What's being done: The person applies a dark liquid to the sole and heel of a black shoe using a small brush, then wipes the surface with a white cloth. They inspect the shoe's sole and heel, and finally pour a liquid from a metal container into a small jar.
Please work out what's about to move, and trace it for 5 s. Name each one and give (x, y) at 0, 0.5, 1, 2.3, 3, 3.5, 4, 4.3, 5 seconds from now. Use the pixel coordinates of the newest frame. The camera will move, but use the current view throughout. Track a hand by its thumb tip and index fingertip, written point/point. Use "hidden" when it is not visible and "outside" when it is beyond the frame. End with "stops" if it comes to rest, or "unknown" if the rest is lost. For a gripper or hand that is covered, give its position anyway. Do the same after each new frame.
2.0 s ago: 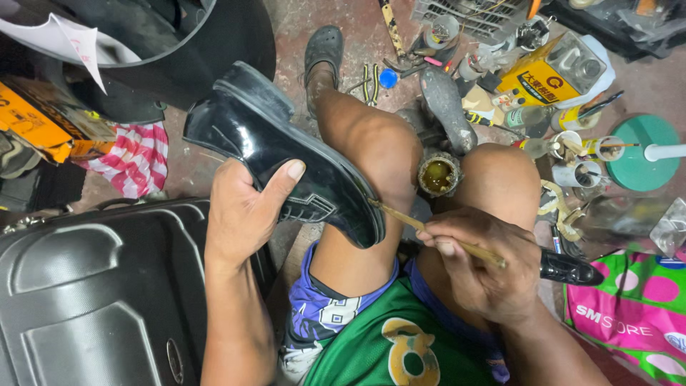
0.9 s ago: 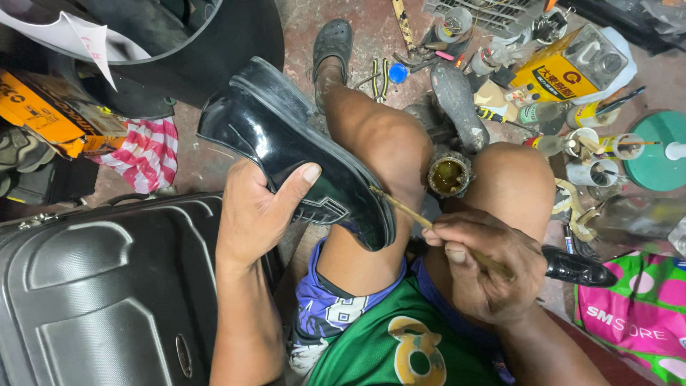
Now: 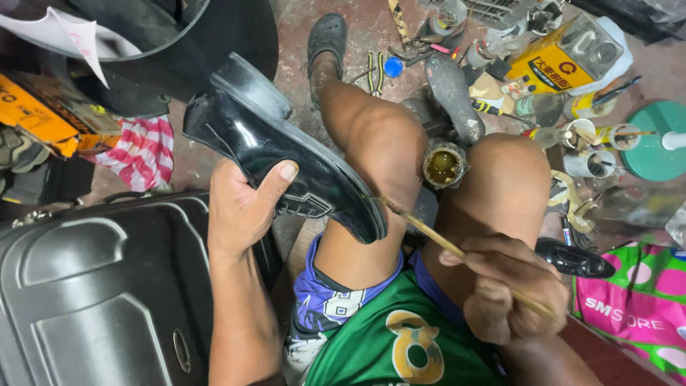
black leather dress shoe: (285, 150) (279, 168) (276, 166) (293, 149) stops
small wooden brush: (464, 255) (446, 270) (416, 254) (365, 135) (439, 199) (475, 230) (436, 220) (433, 236) (433, 227)
left hand: (293, 165)/(289, 158) (263, 191)/(258, 162) (271, 179)/(273, 162) (324, 184)/(326, 174) (306, 170)/(304, 165) (305, 162)/(304, 160) (302, 162)/(299, 159) (298, 159)/(295, 156) (299, 154)/(299, 151)
right hand: (488, 270)/(475, 251) (478, 287)/(467, 268) (429, 261)/(425, 247) (361, 138)/(386, 132) (459, 181)/(458, 172) (498, 245)/(479, 227) (452, 226)/(440, 213) (448, 237)/(439, 228) (448, 237)/(440, 221)

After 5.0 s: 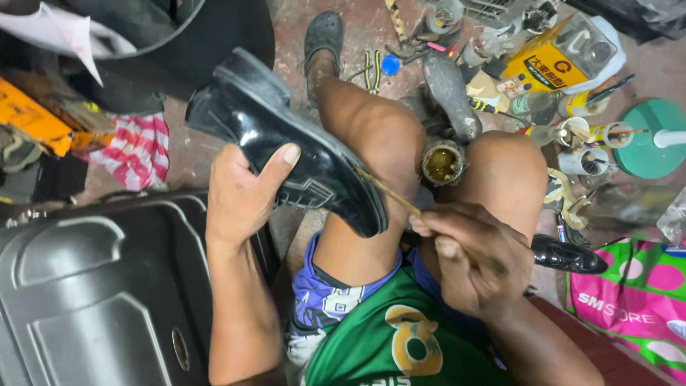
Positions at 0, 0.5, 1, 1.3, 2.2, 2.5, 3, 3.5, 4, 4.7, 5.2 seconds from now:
black leather dress shoe: (287, 143) (282, 144) (281, 148) (286, 147) (283, 147) (284, 146) (286, 146) (297, 139) (297, 148) (297, 150) (302, 155)
small wooden brush: (431, 221) (412, 218) (423, 233) (425, 232) (409, 219) (417, 238) (431, 237) (421, 193) (424, 196) (419, 189) (538, 140)
left hand: (296, 148)/(295, 146) (289, 150)/(289, 147) (284, 143)/(288, 145) (284, 144)/(288, 146) (281, 144)/(285, 146) (282, 142)/(285, 144) (291, 155)/(290, 152) (326, 180)/(322, 163) (313, 167)/(312, 157) (318, 174)/(316, 164) (324, 185)/(321, 172)
right hand: (445, 231)/(438, 215) (423, 225)/(418, 213) (430, 237)/(423, 223) (435, 238)/(428, 226) (418, 226)/(410, 216) (422, 241)/(418, 230) (432, 236)/(427, 226) (411, 199)/(415, 194) (413, 192)/(417, 183) (399, 185)/(407, 174) (556, 145)/(513, 130)

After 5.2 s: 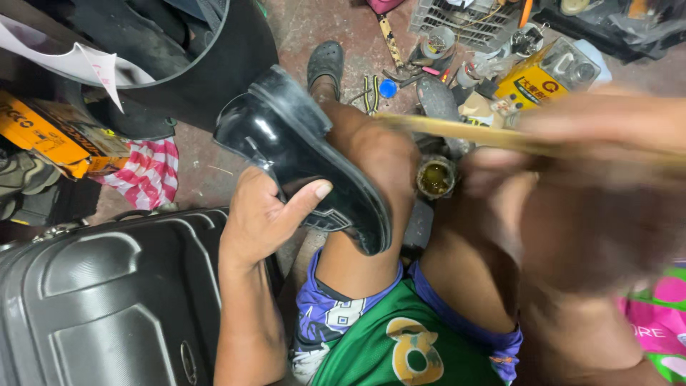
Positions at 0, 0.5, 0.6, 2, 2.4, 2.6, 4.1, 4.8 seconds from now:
small wooden brush: (514, 140) (489, 181) (487, 185) (414, 220) (421, 224) (419, 227) (418, 231) (428, 245)
left hand: (324, 189)/(321, 178) (310, 181)/(310, 171) (307, 181)/(302, 176) (319, 183)/(314, 175) (323, 187)/(320, 176) (320, 179)/(318, 173) (308, 161)/(309, 156) (298, 147)/(298, 150)
right hand: (529, 144)/(493, 132) (451, 182)/(452, 173) (481, 187)/(480, 186) (424, 229)/(421, 215) (426, 223)/(426, 217) (432, 233)/(429, 223) (426, 237)/(427, 225) (435, 251)/(434, 239)

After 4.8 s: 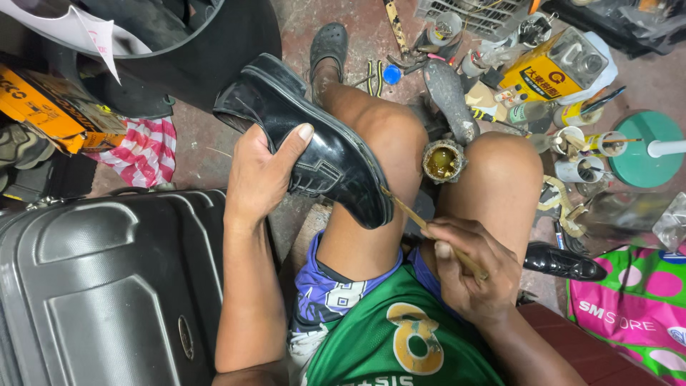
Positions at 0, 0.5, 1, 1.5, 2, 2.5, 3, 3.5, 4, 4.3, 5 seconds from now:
black leather dress shoe: (305, 142) (291, 122) (357, 30) (391, 27) (376, 42) (380, 72) (399, 85) (354, 81) (354, 85) (393, 92) (401, 79)
small wooden brush: (434, 233) (648, 184) (543, 211) (486, 226) (451, 235) stops
small glass jar of glue: (443, 162) (443, 162) (443, 162) (443, 162) (443, 162) (473, 203) (569, 206) (619, 162) (523, 129) (524, 122) (506, 141)
left hand: (305, 130)/(305, 134) (256, 106)/(260, 91) (300, 6)/(316, 8) (352, 12)/(354, 7) (340, 30)/(349, 48) (322, 47)/(336, 33) (342, 62)/(361, 38) (307, 64)/(314, 32) (347, 63)/(331, 31) (400, 58)/(383, 36) (442, 78)/(423, 55)
right hand: (441, 239)/(440, 228) outside (509, 249)/(524, 235) (464, 239)/(473, 225) (419, 248)/(466, 176) (429, 223)/(448, 170) (461, 224)/(504, 174) (534, 179)/(572, 160) (461, 158)/(483, 141) (448, 155)/(467, 140) (479, 222)/(476, 229)

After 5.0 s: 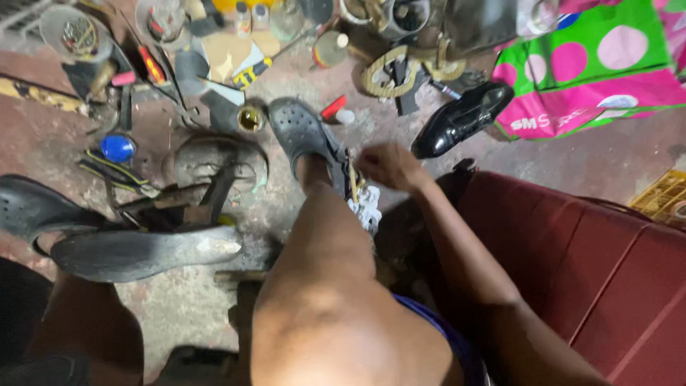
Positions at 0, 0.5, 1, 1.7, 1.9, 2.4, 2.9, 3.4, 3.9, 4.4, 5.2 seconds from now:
white wiping cloth: (367, 206) (408, 225) (449, 244) outside outside outside outside outside outside outside outside
left hand: (21, 360)/outside outside outside outside outside outside outside outside outside outside outside
right hand: (361, 167)/(367, 170) (406, 210)/(415, 206) (461, 202)/(460, 205) outside outside outside outside outside outside outside outside

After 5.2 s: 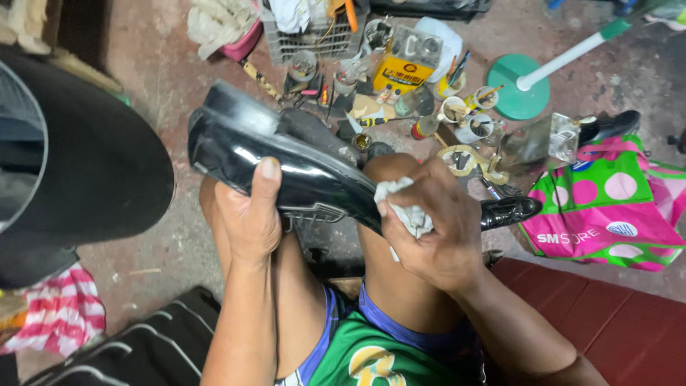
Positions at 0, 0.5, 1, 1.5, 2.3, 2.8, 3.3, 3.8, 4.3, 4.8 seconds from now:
black leather dress shoe: (289, 163) (306, 161) (305, 143) (319, 152) (309, 150) (312, 153) (314, 156) (316, 153) (321, 158) (327, 155)
white wiping cloth: (403, 209) (429, 191) (435, 228) (430, 207) (440, 236) (431, 221) (430, 193) (443, 222) (438, 199) (462, 198)
left hand: (267, 164)/(270, 144) (296, 139)/(303, 147) (293, 127)/(301, 138) (312, 143)/(306, 121) (290, 141)/(294, 124) (296, 145)/(298, 128) (320, 155)/(318, 134) (320, 152)/(316, 129) (319, 149)/(313, 133) (304, 137)/(315, 137)
right hand: (384, 210)/(398, 196) (418, 176)/(425, 156) (425, 212)/(430, 207) (411, 189)/(423, 182) (418, 227)/(431, 221) (409, 205)/(423, 200) (398, 178)/(416, 175) (416, 208)/(434, 201) (410, 193)/(429, 185) (463, 171)/(455, 170)

